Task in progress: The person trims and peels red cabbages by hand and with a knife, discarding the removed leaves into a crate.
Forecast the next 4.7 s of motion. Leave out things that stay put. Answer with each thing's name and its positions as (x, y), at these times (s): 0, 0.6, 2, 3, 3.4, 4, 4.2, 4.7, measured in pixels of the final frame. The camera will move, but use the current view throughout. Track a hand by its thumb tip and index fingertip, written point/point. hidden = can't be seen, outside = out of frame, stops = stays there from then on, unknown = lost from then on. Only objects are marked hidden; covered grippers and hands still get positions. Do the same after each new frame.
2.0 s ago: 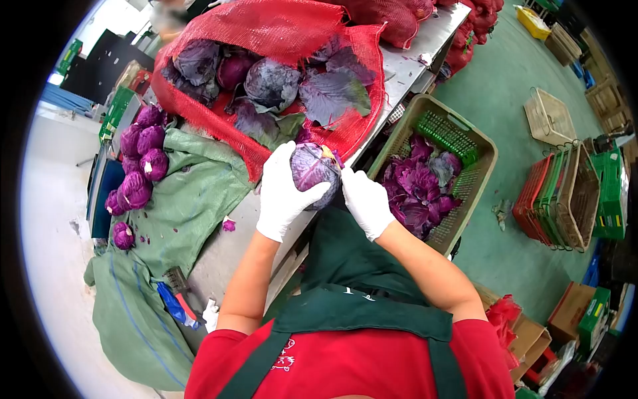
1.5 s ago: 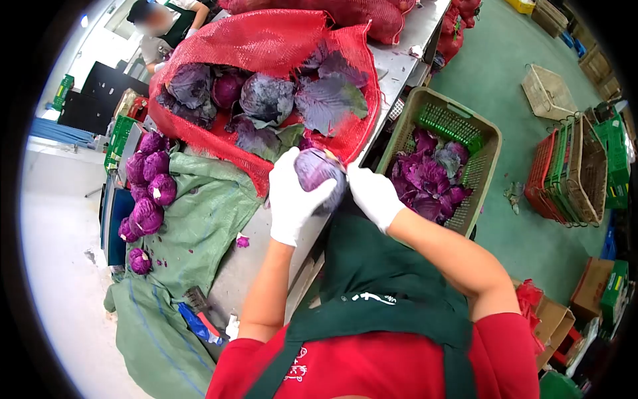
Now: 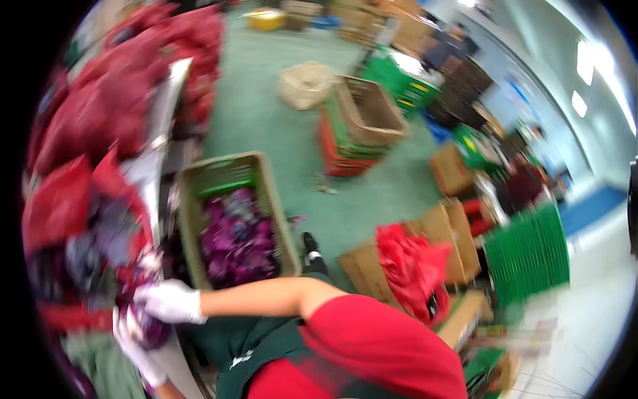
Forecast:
small knife: hidden (149, 299) (167, 298) (137, 299) (143, 261) (139, 304) (133, 304) (135, 290)
left hand: (120, 320)/(115, 308) (117, 312)/(114, 301) (127, 318)/(120, 305) (130, 312)/(121, 306) (127, 324)/(118, 316) (142, 328)/(125, 323) (143, 325)/(125, 324) (140, 317)/(124, 313)
right hand: (152, 306)/(143, 300) (166, 305)/(167, 303) (181, 304)/(177, 303) (150, 306)/(136, 292) (153, 265)/(149, 259) (150, 307)/(145, 297) (146, 303)/(138, 293) (148, 307)/(151, 302)

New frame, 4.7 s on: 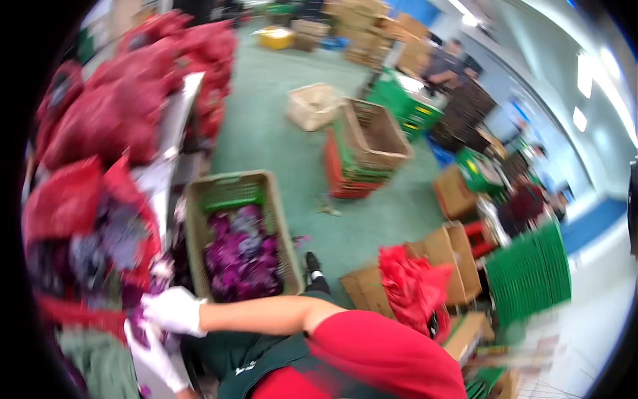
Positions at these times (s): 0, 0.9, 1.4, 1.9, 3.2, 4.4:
small knife: (139, 299) (144, 277) (141, 292) (137, 294) (142, 307) (133, 312)
left hand: (143, 325)/(126, 320) (146, 330)/(125, 320) (148, 337)/(127, 320) (155, 342)/(131, 323) (142, 333)/(119, 329) (150, 335)/(126, 328)
right hand: (152, 316)/(155, 311) (163, 283)/(164, 280) (149, 309)/(148, 297) (151, 312)/(152, 306) (156, 313)/(147, 303) (148, 326)/(145, 309)

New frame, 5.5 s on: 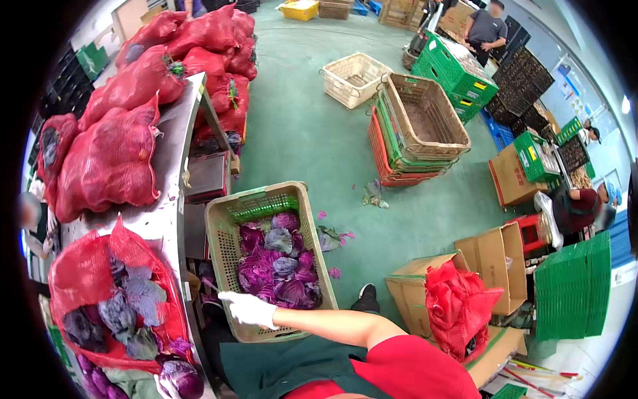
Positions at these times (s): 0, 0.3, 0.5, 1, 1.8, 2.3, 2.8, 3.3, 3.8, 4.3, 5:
red cabbage head: (181, 379) (182, 377) (181, 378) (180, 360) (176, 355) (177, 356) (174, 362) (177, 361) (175, 359) (175, 357) (176, 365)
small knife: (210, 285) (201, 314) (184, 329) (183, 373) hidden hidden (161, 343) (159, 328) (160, 325) (161, 322) (162, 344)
left hand: (166, 379)/(157, 374) (163, 374)/(156, 368) (163, 382)/(158, 372) (164, 364)/(155, 355) (167, 352)/(149, 339) (175, 357)/(151, 341) (181, 365)/(150, 353) (182, 366)/(151, 351) (175, 363)/(149, 350) (173, 363)/(149, 350) (183, 367)/(159, 364)
right hand: (232, 310)/(219, 297) (220, 335)/(208, 322) (210, 350)/(195, 336) (202, 385)/(196, 375) (171, 351)/(172, 336) (176, 357)/(178, 344) (178, 359)/(177, 343) (178, 346)/(179, 338) (195, 322)/(187, 308) (178, 335)/(176, 328) (179, 354)/(172, 338)

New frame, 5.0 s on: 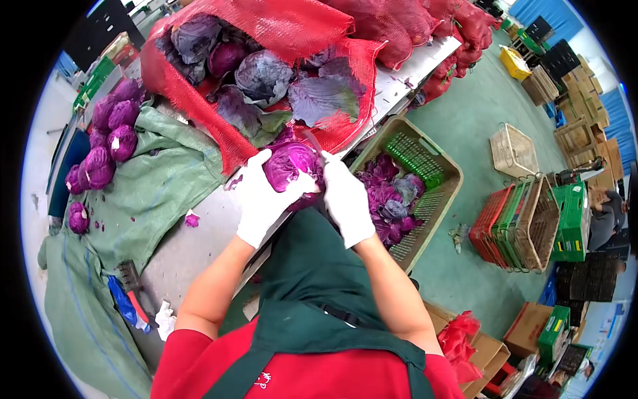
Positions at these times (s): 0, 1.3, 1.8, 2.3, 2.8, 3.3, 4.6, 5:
red cabbage head: (294, 174) (291, 190) (297, 190) (300, 196) (287, 189) (282, 192) (296, 166) (295, 179)
small knife: (315, 144) hidden (292, 132) (298, 146) hidden hidden (325, 134) (312, 137)
left hand: (301, 183)/(266, 153) (292, 198)/(284, 163) (309, 197)/(292, 142) (310, 204)/(302, 161) (283, 205)/(272, 158) (284, 203)/(268, 158) (297, 181)/(267, 138) (296, 189)/(274, 145)
right hand: (327, 168)/(329, 151) (400, 175)/(401, 176) (303, 160)/(307, 157) (302, 181)/(309, 165) (378, 159)/(386, 154) (300, 189)/(302, 166) (322, 164)/(320, 152) (317, 170)/(321, 154)

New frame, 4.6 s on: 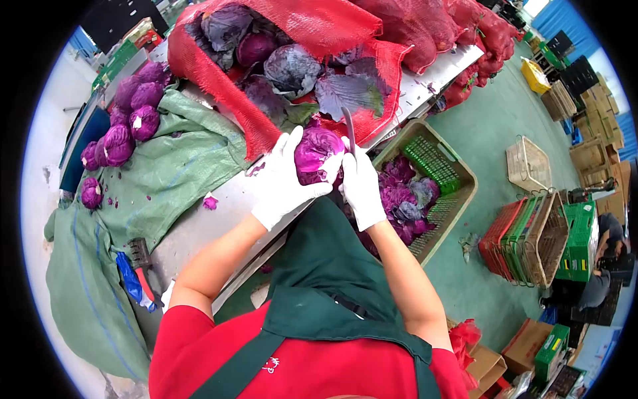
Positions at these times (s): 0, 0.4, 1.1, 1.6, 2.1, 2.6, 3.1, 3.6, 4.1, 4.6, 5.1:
red cabbage head: (320, 158) (318, 171) (319, 167) (317, 161) (316, 162) (317, 160) (320, 160) (319, 159) (321, 164) (319, 167) (312, 173)
small knife: (350, 130) (337, 131) (342, 136) (343, 137) (383, 140) (368, 151) (332, 132) (324, 140) (362, 156) (321, 136) (326, 145)
left hand: (320, 173)/(293, 128) (318, 180)/(300, 136) (322, 180)/(305, 129) (321, 177)/(298, 125) (320, 177)/(300, 126) (324, 178)/(297, 127) (320, 183)/(294, 128) (326, 182)/(298, 128) (324, 190)/(298, 133) (316, 182)/(309, 128) (315, 203)/(289, 145)
right hand: (345, 158)/(344, 146) (340, 163)/(345, 148) (345, 170)/(349, 149) (350, 164)/(349, 148) (391, 159)/(384, 153) (390, 160)/(377, 153) (345, 161)/(348, 137) (339, 156)/(342, 137) (376, 163)/(394, 135) (346, 157)/(349, 153) (409, 173)/(411, 161)

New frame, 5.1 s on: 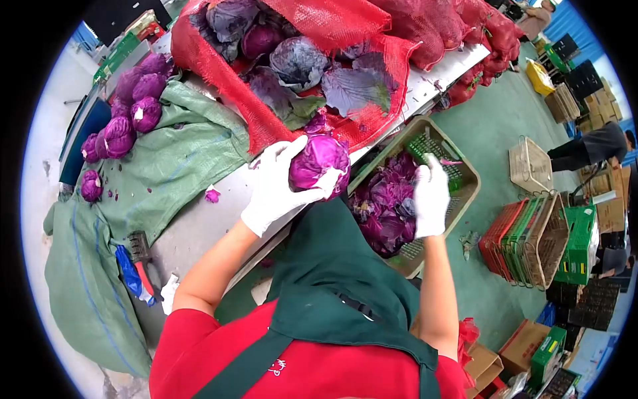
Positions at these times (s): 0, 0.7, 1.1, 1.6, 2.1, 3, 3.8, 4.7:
red cabbage head: (320, 167) (326, 165) (327, 168) (297, 161) (319, 162) (324, 170) stops
small knife: (334, 138) (341, 153) (352, 142) (351, 166) (336, 128) (368, 135) (333, 157) (373, 135)
left hand: (323, 197)/(297, 138) (337, 191)/(307, 136) (331, 195)/(306, 139) (291, 182)/(271, 130) (324, 193)/(297, 133) (325, 202)/(304, 137) (330, 192)/(298, 146) (321, 170)/(304, 139)
right hand: (417, 170)/(419, 158) (349, 178)/(356, 159) (349, 164)/(358, 156) (361, 170)/(366, 154) (349, 156)/(347, 138) (361, 152)/(366, 154) (347, 175)/(355, 151) (359, 157)/(375, 141)

